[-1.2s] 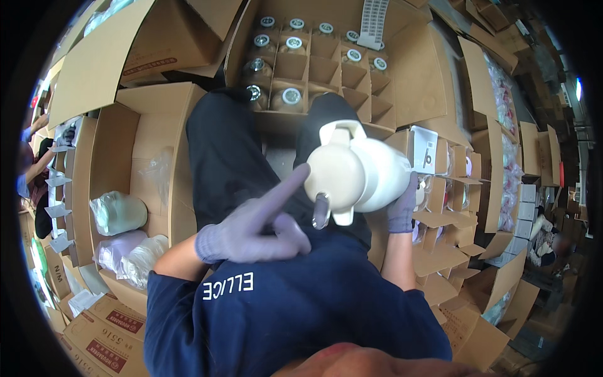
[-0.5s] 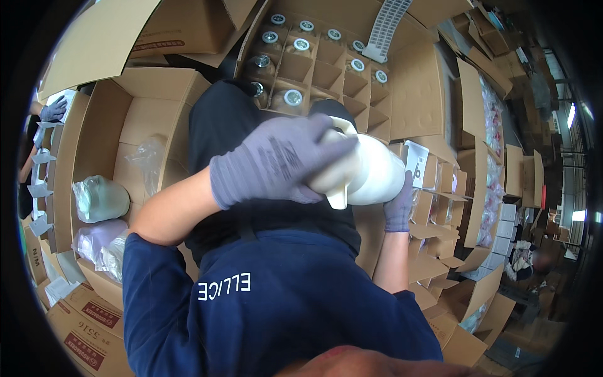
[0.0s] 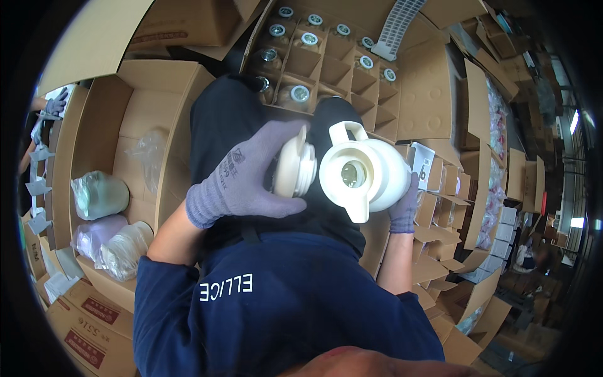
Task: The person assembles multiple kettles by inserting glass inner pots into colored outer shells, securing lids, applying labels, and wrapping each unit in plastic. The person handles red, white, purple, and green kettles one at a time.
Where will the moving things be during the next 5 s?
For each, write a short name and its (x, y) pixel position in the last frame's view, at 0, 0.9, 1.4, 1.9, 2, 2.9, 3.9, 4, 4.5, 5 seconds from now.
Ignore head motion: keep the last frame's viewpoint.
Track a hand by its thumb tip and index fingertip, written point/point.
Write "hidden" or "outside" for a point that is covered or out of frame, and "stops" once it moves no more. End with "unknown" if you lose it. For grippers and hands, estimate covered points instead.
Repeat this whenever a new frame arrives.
white kettle with handle: (371, 173) (360, 164) (369, 158) (373, 156) (375, 157) (373, 169) (350, 148) (351, 142) (387, 201) (402, 244)
cream kettle lid with lever: (295, 165) (301, 174) (304, 179) (304, 179) (304, 179) (304, 179) (304, 179) (304, 179) (304, 179) hidden
left hand: (294, 208)/(303, 126) (338, 162)/(358, 144) (359, 155)/(380, 106) (362, 194)/(371, 154) (366, 195)/(373, 158) (363, 155)/(383, 146) (287, 176)/(285, 168) (288, 177)/(285, 172) (273, 137)/(271, 136) (280, 170)/(290, 158)
right hand: (413, 173)/(399, 164) (400, 153)/(388, 145) (405, 155)/(387, 150) (396, 160)/(390, 152) (395, 161)/(388, 154) (402, 156)/(387, 153) (397, 141)/(377, 135) (396, 143)/(378, 138) (440, 173)/(425, 162) (448, 209)/(439, 213)

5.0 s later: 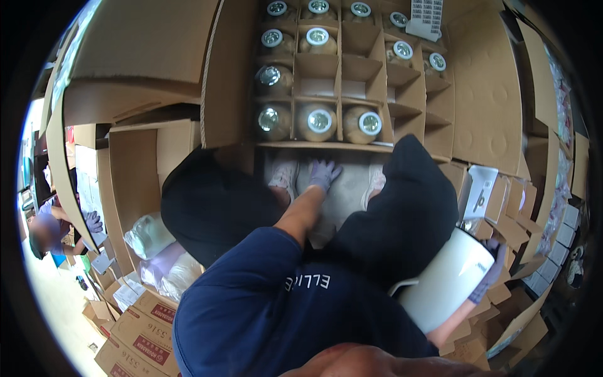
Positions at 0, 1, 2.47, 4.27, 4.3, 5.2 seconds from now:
white kettle with handle: (446, 281) (322, 257) (332, 281) (393, 279) (396, 281) (432, 323)
left hand: (328, 183)/(338, 168) (324, 221)/(275, 155) (279, 261)/(315, 186) (340, 344)/(390, 291) (342, 349)/(412, 308) (377, 371)/outside
right hand: (503, 244)/(492, 251) (304, 210)/(307, 186) (438, 207)/(384, 141) (415, 245)/(425, 212) (415, 244)/(425, 209) (419, 288)/(437, 233)

